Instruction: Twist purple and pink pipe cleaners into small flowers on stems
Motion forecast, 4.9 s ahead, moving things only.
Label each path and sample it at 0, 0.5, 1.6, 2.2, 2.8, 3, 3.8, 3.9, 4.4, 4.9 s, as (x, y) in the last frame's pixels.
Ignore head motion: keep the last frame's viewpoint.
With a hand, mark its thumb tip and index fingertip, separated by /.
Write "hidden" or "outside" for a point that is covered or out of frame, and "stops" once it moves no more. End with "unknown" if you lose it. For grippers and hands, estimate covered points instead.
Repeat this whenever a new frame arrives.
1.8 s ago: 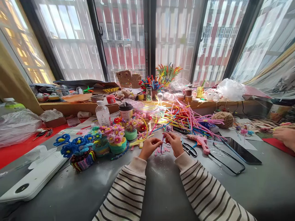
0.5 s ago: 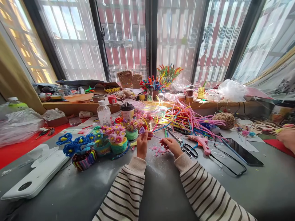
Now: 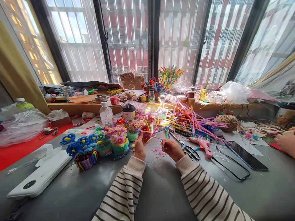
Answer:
purple pipe cleaner flower: (140, 131) (137, 124) (155, 142) (154, 143) (146, 141) (147, 137) (150, 132) (151, 133) (152, 133) (154, 133)
yellow pipe cleaner: hidden hidden (153, 131) (157, 135) (161, 129) (160, 130) (158, 139) (161, 137) (160, 135) (159, 138)
left hand: (142, 132)/(146, 133) (141, 129)/(143, 132) (152, 143)/(155, 140) (152, 144)/(154, 143) (145, 141)/(147, 139) (146, 138)/(148, 138) (153, 134)/(152, 136) (154, 134)/(153, 136) (156, 134)/(156, 138) (157, 134)/(158, 134)
right hand: (164, 140)/(164, 146) (163, 142)/(161, 147) (163, 138)/(161, 140) (161, 134)/(160, 137) (168, 132)/(166, 136) (163, 137)/(162, 139) (162, 143)/(163, 145) (166, 139)/(166, 140) (166, 136)/(167, 139) (164, 138)/(163, 138)

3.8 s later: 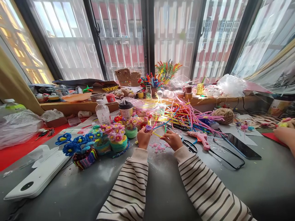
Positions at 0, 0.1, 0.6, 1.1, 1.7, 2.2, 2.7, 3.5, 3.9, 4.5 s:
purple pipe cleaner flower: (148, 128) (149, 129) (150, 129) (152, 129) (150, 130) (151, 131) (153, 131) (155, 130) (153, 132) (152, 132)
yellow pipe cleaner: (157, 134) (159, 133) (158, 131) (157, 134) (156, 132) (156, 132) (157, 131) (148, 124) stops
left hand: (152, 130)/(151, 132) (152, 131)/(151, 132) (154, 130)/(154, 134) (155, 130)/(156, 130) (159, 132)/(160, 136) (160, 133)/(160, 134) (160, 134)/(160, 133) (160, 133)/(159, 134) (159, 133)/(158, 133) (158, 133)/(157, 133)
right hand: (160, 138)/(161, 140) (164, 134)/(165, 136) (164, 132)/(165, 135) (162, 134)/(162, 134) (163, 132)/(163, 133) (164, 131)/(163, 133) (163, 132)/(162, 133) (163, 135)/(161, 136) (163, 136)/(161, 137) (162, 138)/(160, 139)

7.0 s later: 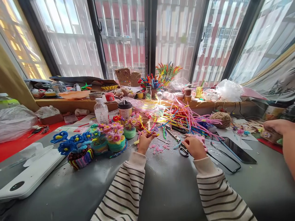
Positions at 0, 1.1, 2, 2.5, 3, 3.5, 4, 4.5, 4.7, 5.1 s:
purple pipe cleaner flower: (154, 130) (148, 126) (149, 126) (148, 125) stops
yellow pipe cleaner: (146, 129) (142, 124) (142, 124) (142, 122) stops
black-handled scissors: (182, 147) (183, 141) (182, 135) (181, 138) (167, 141) (163, 145) stops
left hand: (157, 135)/(156, 133) (150, 129)/(152, 131) (150, 130)/(150, 131) (151, 130)/(151, 130) (149, 129)/(149, 128) (148, 128)/(149, 129) (150, 129)/(150, 130) stops
right hand: (182, 141)/(183, 145) (183, 139)/(185, 145) (184, 125)/(183, 137) (179, 135)/(181, 143) (173, 145)/(169, 155) (172, 149)/(166, 160) (171, 151)/(165, 160) (170, 154)/(166, 162) (171, 153)/(166, 161) (169, 153)/(166, 162)

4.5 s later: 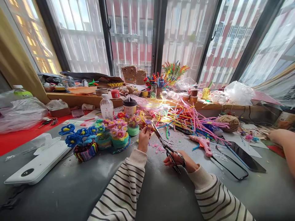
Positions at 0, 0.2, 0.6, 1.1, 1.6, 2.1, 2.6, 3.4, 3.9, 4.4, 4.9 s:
purple pipe cleaner flower: (149, 123) (149, 123) (150, 123) (153, 124) (150, 123) (147, 123) (148, 125) (156, 128) (151, 127) (146, 125) (146, 124)
yellow pipe cleaner: (143, 118) (144, 118) (144, 119) (147, 121) (144, 120) hidden hidden (148, 124) (146, 122) (144, 119) (143, 118)
black-handled scissors: (165, 145) (165, 146) (166, 146) (166, 148) (165, 145) (168, 145) (168, 145) (173, 126) (174, 127) (170, 138) (169, 145)
left hand: (152, 127)/(153, 129) (153, 127)/(153, 129) (154, 127)/(154, 130) (155, 128)/(155, 132) (154, 127)/(154, 130) (153, 127)/(153, 129) (155, 129)/(154, 131) (162, 134)/(159, 133) unknown
right hand: (174, 154)/(168, 162) (174, 153)/(168, 161) (172, 153)/(168, 162) (168, 153)/(171, 160) (176, 155)/(167, 159) (181, 156)/(170, 158) (180, 157)/(170, 158) (166, 134)/(169, 135) (165, 136)/(170, 136) (171, 143)/(167, 147) (175, 155)/(167, 155)

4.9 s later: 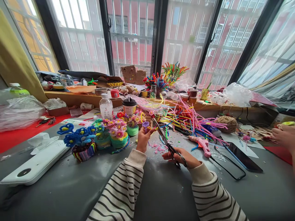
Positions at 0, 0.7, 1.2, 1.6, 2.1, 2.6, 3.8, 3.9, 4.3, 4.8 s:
purple pipe cleaner flower: (146, 125) (149, 125) (151, 126) (151, 125) (148, 124) (140, 123) (155, 130) (155, 130) (157, 132) (156, 134)
yellow pipe cleaner: (142, 118) (144, 119) (144, 121) (144, 120) (143, 119) (139, 117) (148, 123) stops
black-handled scissors: (168, 145) (172, 147) (170, 148) (169, 148) (171, 145) (171, 144) (169, 125) (168, 127) (167, 127) (166, 129)
left hand: (154, 129)/(150, 129) (157, 131)/(153, 129) (157, 132)/(152, 131) (157, 132)/(152, 130) (156, 130)/(152, 129) (151, 128)/(147, 127) (159, 137)/(155, 133) (160, 137)/(155, 133) (161, 139)/(157, 133) (161, 140)/(156, 134)
right hand: (174, 155)/(166, 155) (179, 158)/(173, 160) (174, 158)/(177, 163) (178, 160)/(172, 160) (174, 161)/(173, 157) (175, 161)/(172, 154) (163, 138)/(168, 137) (162, 139)/(166, 137) stops

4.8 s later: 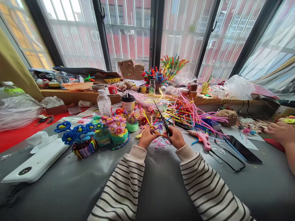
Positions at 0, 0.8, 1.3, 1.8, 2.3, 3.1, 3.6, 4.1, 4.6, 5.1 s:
purple pipe cleaner flower: (156, 129) (144, 116) (146, 117) (145, 116) (148, 117) (137, 116) (134, 115) (131, 114) (130, 113) (155, 127)
yellow pipe cleaner: (148, 120) (138, 113) (140, 113) (140, 113) (141, 114) (136, 109) (134, 111) (131, 112) hidden hidden
black-handled scissors: (165, 124) (167, 137) (165, 140) (164, 140) (165, 140) (182, 141) (180, 136) stops
left hand: (161, 135)/(156, 129) (152, 121)/(150, 121) (153, 122)/(150, 122) (153, 122)/(150, 122) (154, 123)/(151, 123) (142, 120)/(142, 121) unknown
right hand: (163, 136)/(165, 134) (173, 146)/(166, 147) (168, 148)/(163, 150) (164, 148)/(164, 150) (163, 148)/(168, 151) (184, 144)/(185, 143) (160, 132)/(159, 132) (160, 130)/(159, 131) (164, 132)/(162, 131) (165, 129)/(163, 129)

